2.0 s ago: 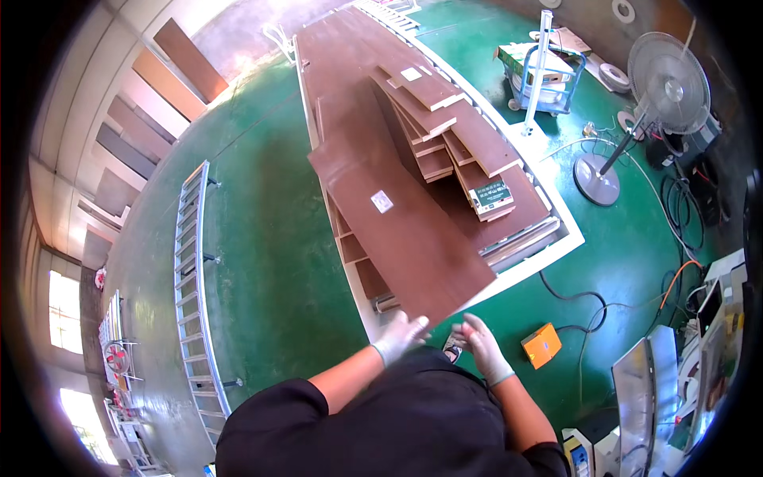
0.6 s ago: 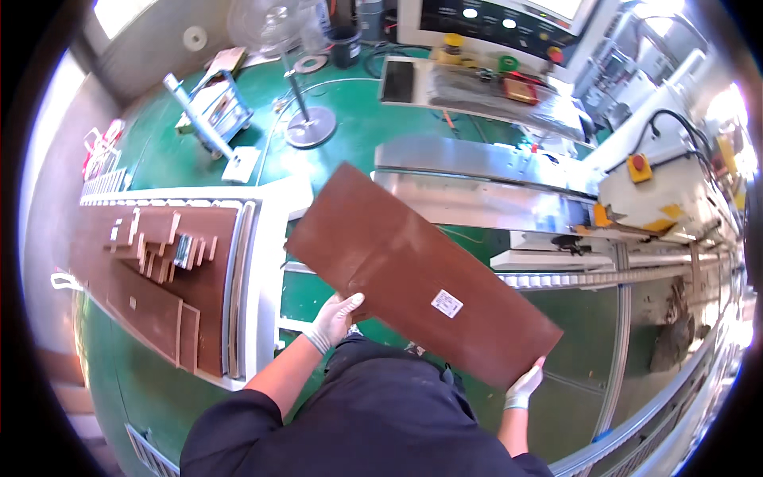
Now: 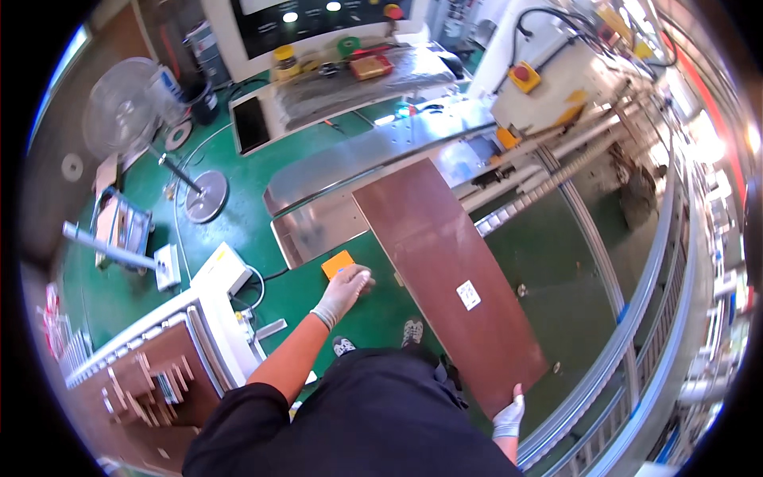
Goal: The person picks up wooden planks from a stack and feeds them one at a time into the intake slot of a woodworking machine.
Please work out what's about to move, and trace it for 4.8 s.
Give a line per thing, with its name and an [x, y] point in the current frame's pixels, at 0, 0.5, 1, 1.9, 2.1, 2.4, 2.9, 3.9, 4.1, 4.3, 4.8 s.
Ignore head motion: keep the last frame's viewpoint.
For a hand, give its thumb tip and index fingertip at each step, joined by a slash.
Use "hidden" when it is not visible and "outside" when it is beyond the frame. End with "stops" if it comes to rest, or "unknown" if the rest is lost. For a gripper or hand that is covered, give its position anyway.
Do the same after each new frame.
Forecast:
wide brown plank with white label: [451, 280] [477, 237] [538, 197] [596, 173] [597, 162] [597, 162] hidden hidden hidden hidden hidden
wide brown grooved plank with white label: [161, 451] [161, 451] [161, 451] [161, 451] [161, 451] [161, 451] [161, 451] [182, 449] [187, 452] [204, 460] [232, 436]
left hand: [365, 273]/[371, 274] [409, 236]/[414, 241] [474, 202]/[482, 208] [471, 249]/[469, 222] [447, 263]/[435, 242] [424, 278]/[404, 258] [258, 389]/[258, 385] [232, 469]/[241, 475] [244, 469]/[253, 474] [271, 465]/[277, 470] [326, 400]/[336, 397]
right hand: [521, 384]/[511, 374] [533, 364]/[523, 359] [577, 321]/[565, 320] [567, 215]/[572, 206] [496, 208]/[495, 196] [435, 253]/[433, 245] [428, 231]/[429, 229] [413, 234]/[420, 229] [413, 234]/[420, 229] [402, 245]/[404, 239] [284, 367]/[288, 364]

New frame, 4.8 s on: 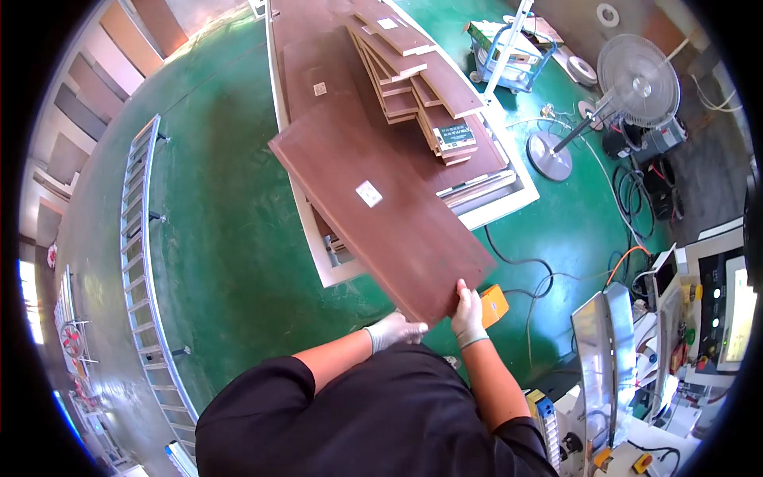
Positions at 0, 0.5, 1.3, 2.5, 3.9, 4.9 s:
wide brown grooved plank with white label: [381, 209] [459, 282] [553, 436] [544, 463] hidden hidden
left hand: [428, 328]/[421, 332] [360, 256]/[366, 254] [531, 380]/[523, 378] [534, 433]/[549, 419] [538, 427]/[548, 418] [380, 206]/[364, 188]
right hand: [462, 282]/[457, 282] [560, 358]/[559, 350] outside outside [563, 435]/[570, 434] [556, 395]/[549, 402]

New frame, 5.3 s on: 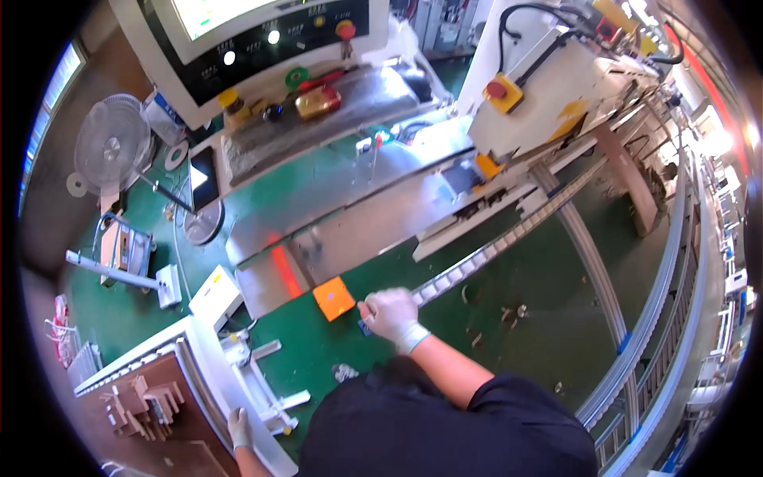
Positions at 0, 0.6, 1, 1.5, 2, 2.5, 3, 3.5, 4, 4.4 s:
wide brown scuffed plank with white label: [173, 459] [173, 459] [183, 459] [190, 470] [207, 466] [219, 453] [224, 423] [322, 367] [409, 350] [482, 275]
left hand: [242, 412]/[242, 408] [231, 457]/[234, 460] [232, 474]/outside [259, 476]/outside [289, 431]/[297, 425] [247, 460]/[247, 450] [292, 448]/[294, 437] [328, 382]/[336, 364] [359, 310]/[346, 322] [395, 267]/[398, 280]
right hand: [363, 306]/[376, 311] [378, 287]/[391, 284] [384, 275]/[399, 268] [333, 313]/[339, 312] [263, 404]/[268, 399] [300, 338]/[297, 336] [414, 258]/[404, 254] [532, 389]/[523, 382] [531, 436]/[521, 430] [550, 410]/[538, 409]

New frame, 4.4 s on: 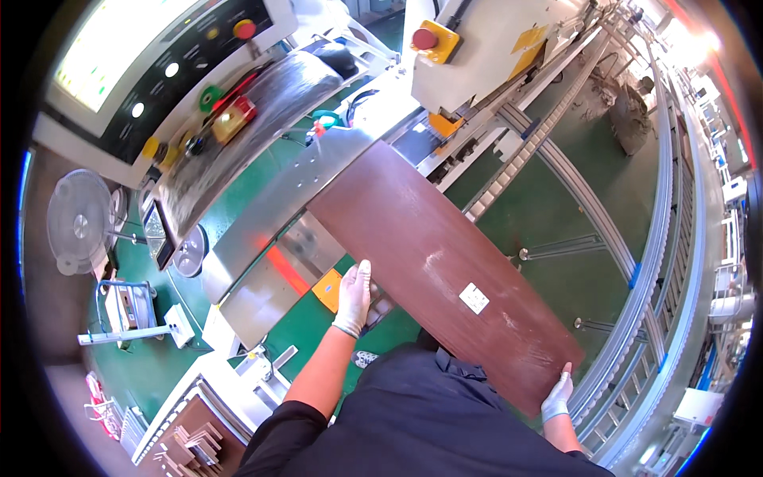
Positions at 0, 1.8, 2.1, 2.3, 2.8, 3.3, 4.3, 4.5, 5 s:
wide brown scuffed plank with white label: [447, 274] [609, 146] [609, 146] [609, 146] [609, 146] hidden hidden hidden hidden
stack of narrow brown planks: [191, 451] [191, 451] [191, 451] [191, 451] [191, 451] [191, 451] [191, 451] [216, 448] [210, 457]
short narrow brown plank with hole and label: [171, 467] [171, 467] [171, 467] [171, 467] [171, 467] [171, 467] [171, 467] [171, 467] [199, 474]
long narrow brown plank with label: [189, 470] [189, 470] [189, 470] [189, 470] [189, 470] [189, 470] [189, 470] [189, 470] outside
left hand: [367, 262]/[375, 273] [442, 261]/[423, 241] [433, 268]/[418, 259] [407, 284]/[397, 279] [246, 405]/[243, 400] [291, 430]/[291, 425] outside/[250, 467] [239, 474]/[237, 464] outside/[230, 470]
right hand: [570, 363]/[558, 362] [610, 245]/[605, 241] [451, 228]/[445, 216] [406, 259]/[399, 251] [371, 289]/[387, 287] [365, 308]/[365, 303] [196, 413]/[195, 411] [188, 428]/[187, 423] [199, 431]/[188, 426]

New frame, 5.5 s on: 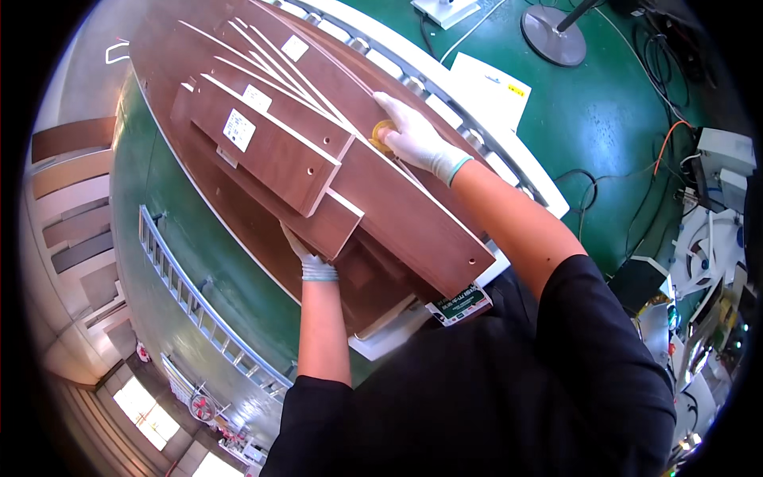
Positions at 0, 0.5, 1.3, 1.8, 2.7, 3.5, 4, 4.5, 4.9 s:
stack of narrow brown planks: [340, 185] [330, 175] [332, 157] [355, 166] stops
short narrow brown plank with hole and label: [262, 145] [239, 136] [216, 139] [62, 306] [521, 451] [635, 432] [645, 433] [631, 429] [630, 430]
long narrow brown plank with label: [260, 191] [264, 199] [283, 188] [283, 165] stops
left hand: [277, 212]/[295, 186] [280, 220]/[300, 192] [300, 221]/[324, 196] [307, 212]/[331, 192] [498, 352]/[518, 342] [607, 362]/[638, 349] [603, 359]/[634, 345] [599, 356]/[633, 348] [605, 358]/[635, 345]
right hand: [381, 129]/[376, 94] [392, 143]/[388, 108] [399, 148]/[398, 110] [289, 178]/[265, 112] [531, 419]/[556, 395] [598, 416]/[609, 419] [604, 419]/[614, 422] [608, 427]/[617, 429] [612, 432]/[619, 434]

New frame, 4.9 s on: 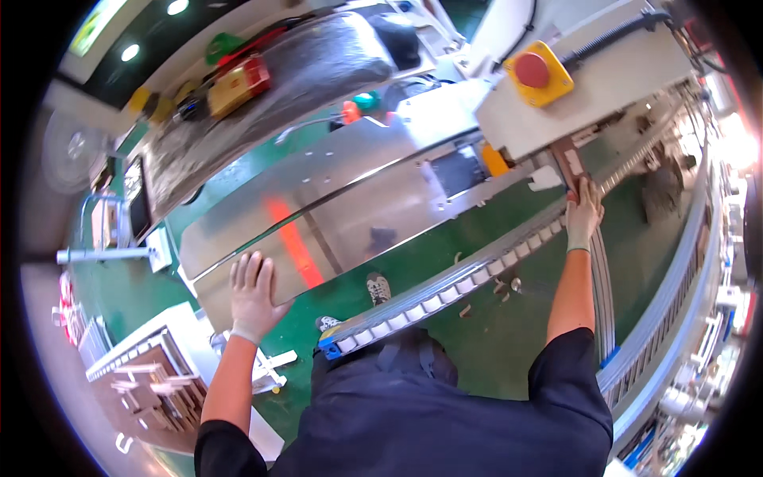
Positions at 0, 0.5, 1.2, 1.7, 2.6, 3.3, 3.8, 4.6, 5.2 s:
long narrow brown plank with label: [152, 419] [152, 419] [157, 425] [180, 447] [386, 310] [471, 243] [542, 217] [607, 186] hidden
left hand: [290, 300]/[268, 261] [261, 321]/[245, 301] [172, 430]/[178, 427] [204, 442]/[201, 433] [353, 281]/[360, 264] [442, 224]/[450, 236] [508, 184]/[507, 196] [484, 251]/[471, 257] [269, 395]/[273, 394]
right hand: [573, 196]/[585, 178] [503, 219]/[513, 213] [359, 279]/[370, 267] [335, 302]/[335, 293] [469, 363]/[464, 355] [509, 316]/[515, 326] [563, 269]/[561, 284] [571, 199]/[578, 187] [366, 319]/[373, 307]

